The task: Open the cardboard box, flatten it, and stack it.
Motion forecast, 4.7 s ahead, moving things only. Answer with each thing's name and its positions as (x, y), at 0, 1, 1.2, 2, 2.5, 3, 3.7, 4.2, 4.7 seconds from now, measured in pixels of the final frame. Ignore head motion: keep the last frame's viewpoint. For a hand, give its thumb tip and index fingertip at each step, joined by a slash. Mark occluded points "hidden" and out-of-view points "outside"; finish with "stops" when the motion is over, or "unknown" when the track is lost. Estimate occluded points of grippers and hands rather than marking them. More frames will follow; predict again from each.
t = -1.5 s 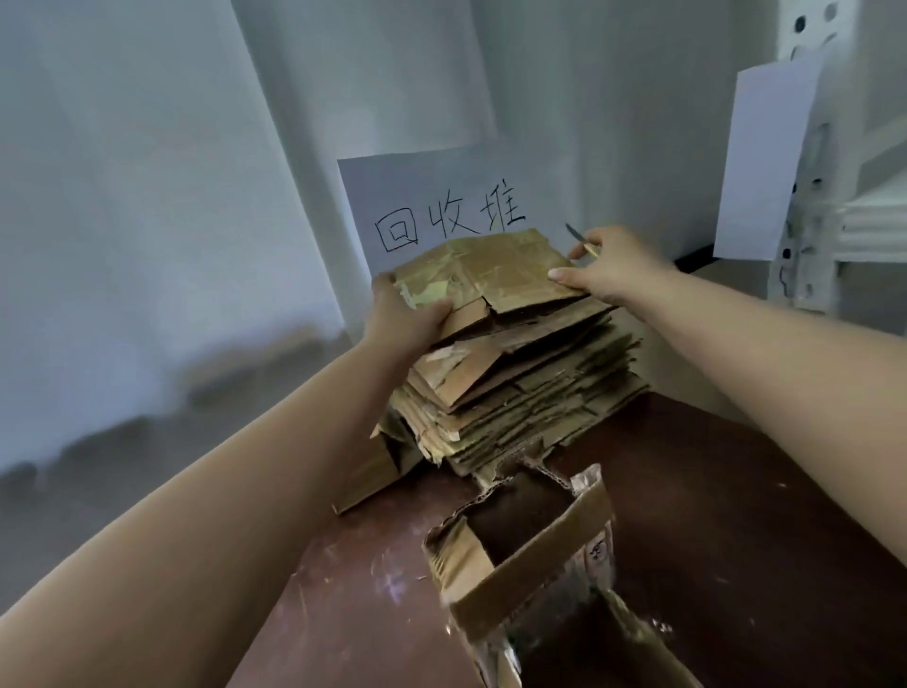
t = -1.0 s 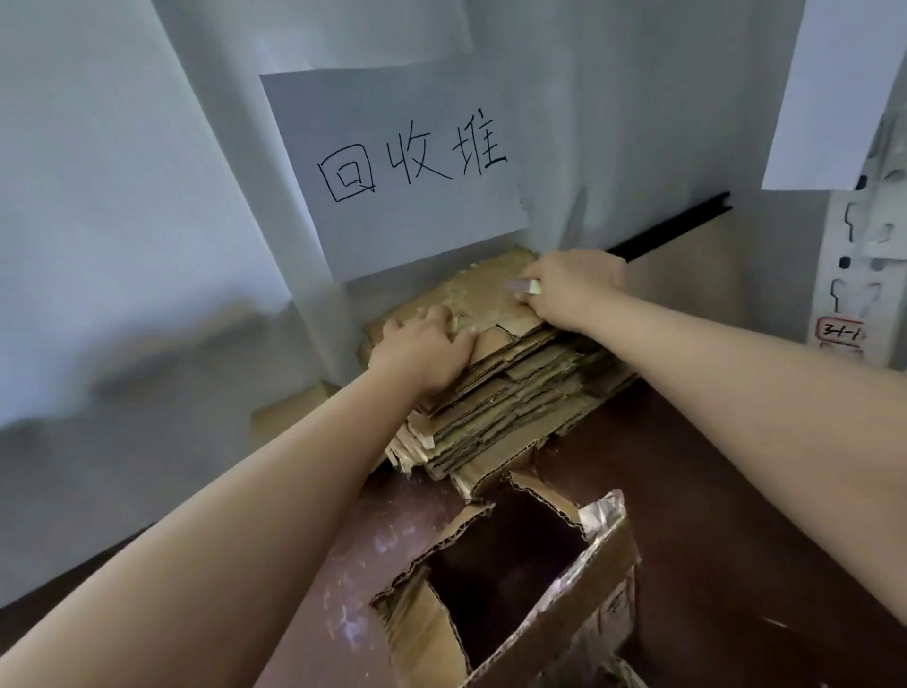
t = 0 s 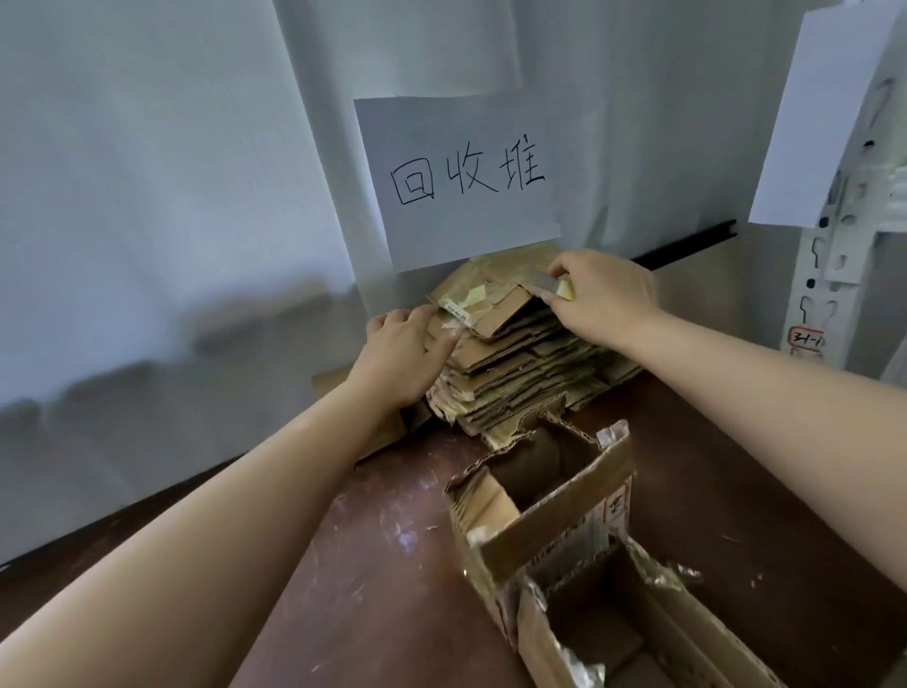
cardboard box with red-marked white label: (541, 514) (346, 500) (241, 553) (159, 623) outside outside (190, 632) (166, 667) (173, 650)
yellow utility knife: (561, 287) (396, 368) (362, 394) (203, 519) (78, 617) (71, 633) (153, 558) (153, 656) (181, 598)
left hand: (454, 326)/(432, 305) (251, 533)/(250, 520) (129, 586)/(79, 642) outside outside outside outside outside outside/(104, 655)
right hand: (540, 287)/(548, 267) (331, 387)/(389, 412) (183, 632)/(297, 524) (169, 537)/(208, 457) outside outside (58, 633)/(98, 536) outside/(137, 652) (191, 618)/(165, 590)

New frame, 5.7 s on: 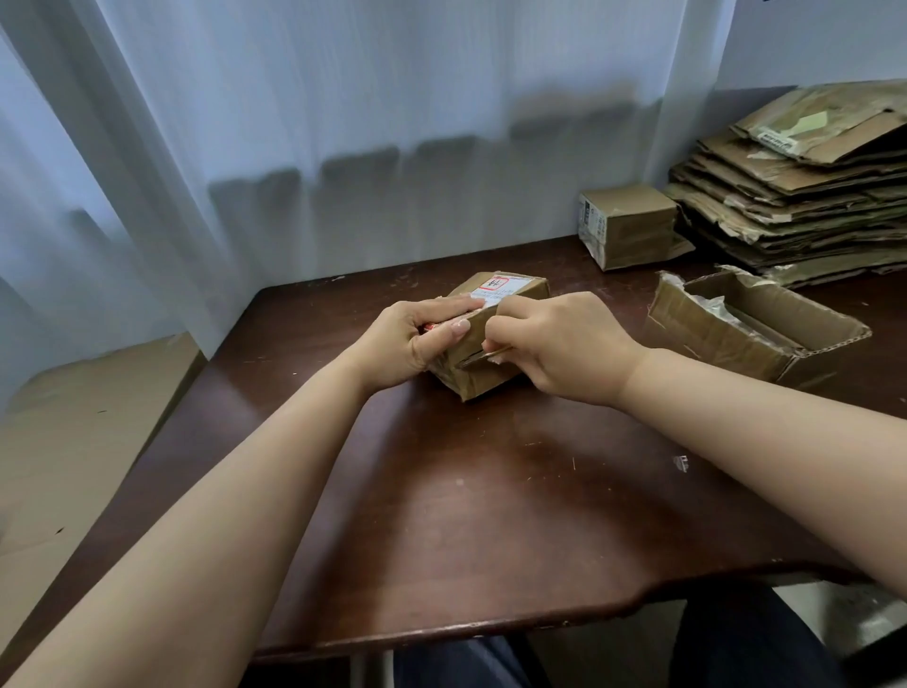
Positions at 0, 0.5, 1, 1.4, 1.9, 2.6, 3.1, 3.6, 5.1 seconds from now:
cardboard box with red-marked white label: (485, 329) (483, 341) (445, 341) (451, 342) (452, 343) (486, 335) (490, 323) (512, 311) (491, 315)
yellow utility knife: (489, 353) (549, 333) (547, 325) (529, 337) (530, 344) (564, 348) (574, 343) (599, 334) (578, 356)
left hand: (470, 326)/(483, 307) (456, 352)/(472, 314) (439, 349)/(434, 325) (448, 346)/(430, 322) (445, 340)/(435, 324) (486, 324)/(488, 323) (504, 353)/(501, 296) (536, 307)/(505, 295) (500, 316)/(497, 288)
right hand: (497, 348)/(501, 348) (595, 346)/(581, 334) (552, 317)/(555, 324) (536, 331)/(542, 337) (536, 346)/(539, 338) (566, 348)/(569, 345) (578, 346)/(576, 335) (603, 340)/(602, 330) (595, 363)/(592, 353)

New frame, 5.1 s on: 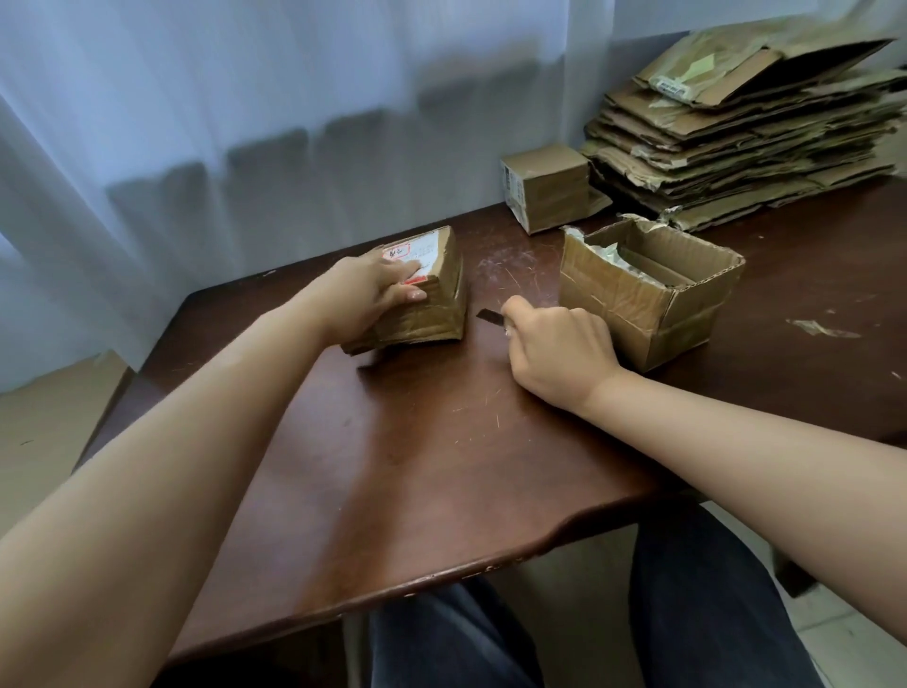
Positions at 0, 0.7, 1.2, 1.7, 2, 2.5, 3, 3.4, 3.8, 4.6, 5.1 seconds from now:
cardboard box with red-marked white label: (414, 289) (415, 314) (409, 313) (415, 303) (416, 291) (418, 311) (422, 306) (429, 316) (430, 308) (401, 330) (407, 341)
yellow utility knife: (499, 319) (468, 323) (447, 326) (449, 303) (444, 277) (464, 293) (452, 359) (490, 336) (492, 335) (496, 332) (466, 298)
left hand: (421, 289)/(418, 263) (376, 335)/(406, 293) (399, 344)/(403, 298) (389, 314)/(379, 277) (377, 272)/(378, 247) (371, 314)/(397, 271) (395, 290)/(381, 316) (407, 310)/(396, 306) (418, 311)/(396, 301) (343, 381)/(374, 323) (375, 328)/(367, 360)
right hand: (515, 324)/(512, 315) (436, 332)/(430, 291) (457, 331)/(447, 289) (449, 321)/(440, 252) (454, 262)/(441, 235) (458, 284)/(437, 277) (430, 358)/(413, 328) (466, 335)/(475, 328) (430, 314)/(486, 264) (484, 335)/(452, 315) (449, 298)/(471, 326)

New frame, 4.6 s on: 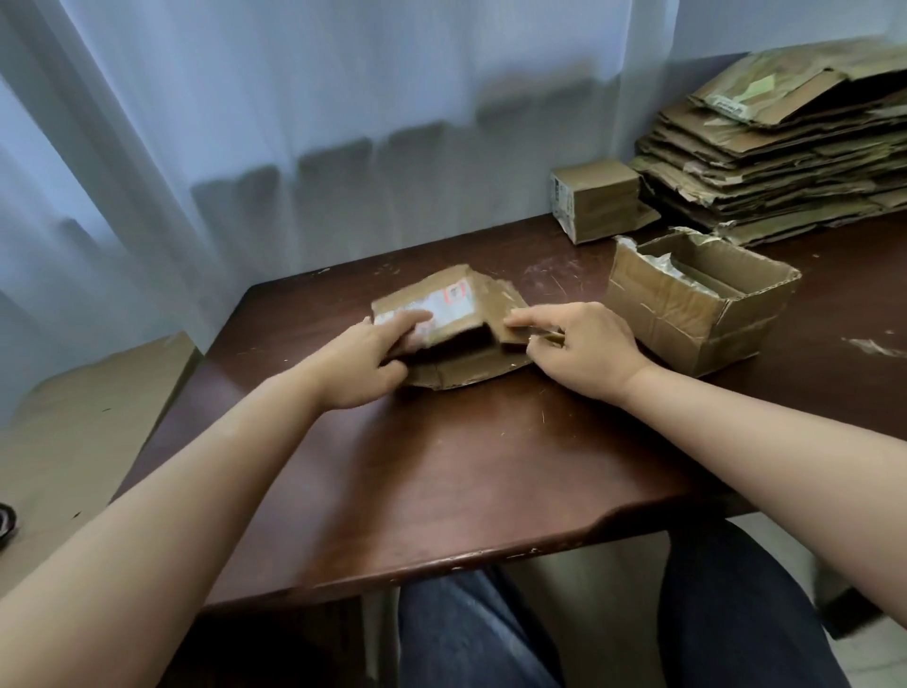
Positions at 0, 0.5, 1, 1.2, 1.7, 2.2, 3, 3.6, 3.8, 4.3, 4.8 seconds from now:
cardboard box with red-marked white label: (453, 326) (457, 338) (441, 341) (442, 341) (441, 341) (444, 332) (434, 251) (720, 41) outside (823, 40) (792, 99)
yellow utility knife: (544, 333) (517, 300) (481, 324) (479, 328) (475, 330) (492, 293) (528, 233) (857, 46) outside outside (874, 74)
left hand: (397, 370)/(427, 319) (429, 324)/(417, 354) (448, 338)/(442, 300) (454, 340)/(452, 304) (459, 340)/(455, 302) (446, 324)/(433, 291) (406, 278)/(372, 265) (674, 56)/(615, 33) (811, 7)/outside (816, 55)/(767, 38) (826, 103)/(805, 100)
right hand: (533, 335)/(502, 315) (500, 299)/(519, 326) (471, 324)/(465, 295) (475, 325)/(464, 296) (478, 325)/(465, 293) (480, 297)/(474, 278) (478, 248)/(522, 258) (812, 26)/(865, 16) outside (904, 9)/outside (840, 79)/(853, 65)

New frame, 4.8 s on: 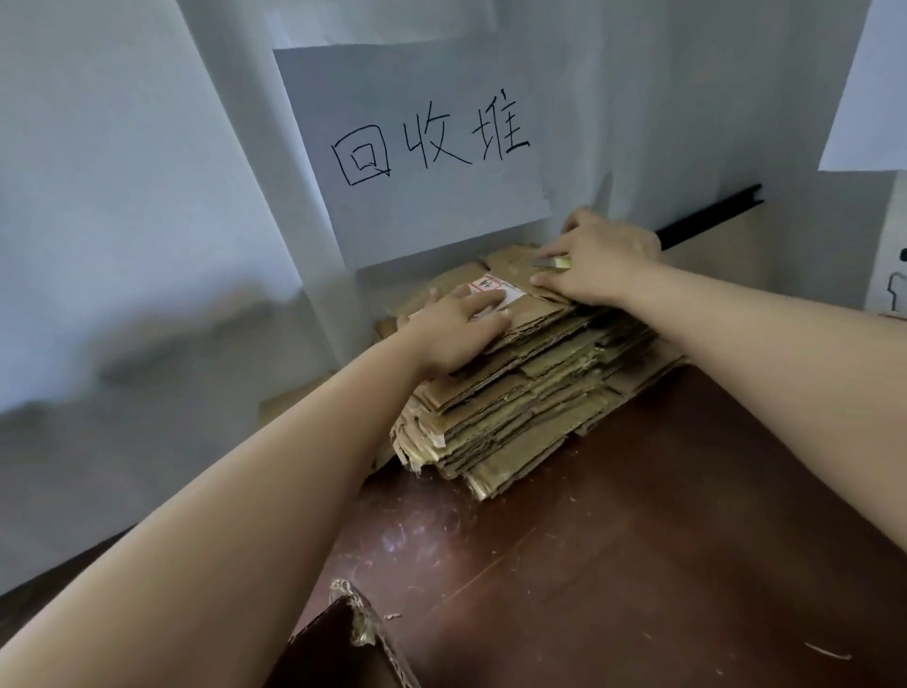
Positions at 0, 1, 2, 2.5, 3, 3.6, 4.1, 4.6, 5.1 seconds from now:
cardboard box with red-marked white label: (489, 295) (471, 345) (443, 263) (447, 287) stops
cardboard box with barcode label: (343, 647) (343, 647) (343, 647) (343, 647) outside outside outside outside outside
yellow utility knife: (556, 261) (506, 324) (493, 233) (402, 409) outside (284, 617) (283, 616) outside outside
left hand: (512, 309)/(505, 291) (484, 369)/(481, 337) (419, 282)/(415, 267) (322, 507)/(306, 420) outside outside outside outside outside
right hand: (524, 272)/(536, 251) (496, 322)/(510, 315) (477, 220)/(489, 246) (374, 405)/(368, 369) outside (276, 659)/(266, 652) (261, 650)/(269, 616) outside outside

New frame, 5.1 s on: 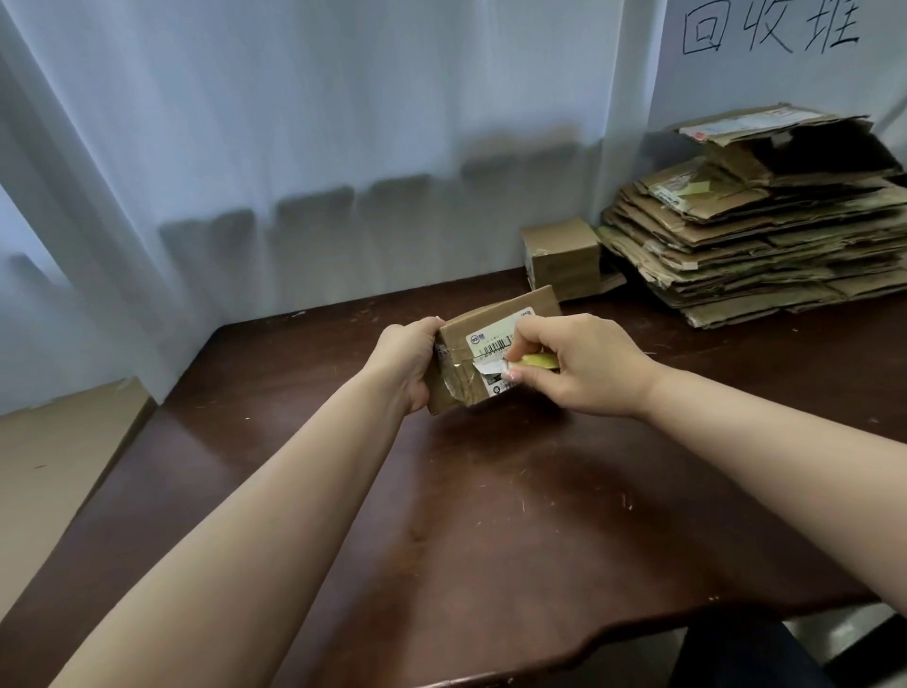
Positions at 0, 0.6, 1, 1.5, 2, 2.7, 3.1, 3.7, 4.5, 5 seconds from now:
cardboard box with barcode label: (489, 348) (493, 352) (469, 368) (479, 366) (482, 366) (477, 371) (478, 368) (480, 371) (461, 358) (483, 365)
yellow utility knife: (527, 362) (517, 365) (591, 337) (519, 388) (502, 390) (611, 335) (559, 327) (552, 326) (565, 353) (498, 401)
left hand: (451, 328)/(451, 330) (452, 324)/(445, 333) (415, 341)/(425, 345) (455, 336)/(460, 332) (466, 345)/(467, 331) (451, 345)/(461, 333) (450, 345)/(463, 333) (453, 347)/(463, 333) (423, 334)/(438, 330) (460, 343)/(455, 342)
right hand: (503, 370)/(514, 360) (501, 372)/(514, 369) (575, 333)/(585, 332) (499, 396)/(508, 392) (494, 392)/(504, 393) (614, 334)/(619, 342) (560, 328)/(564, 339) (560, 326)/(554, 332) (562, 353)/(559, 354) (507, 411)/(509, 404)

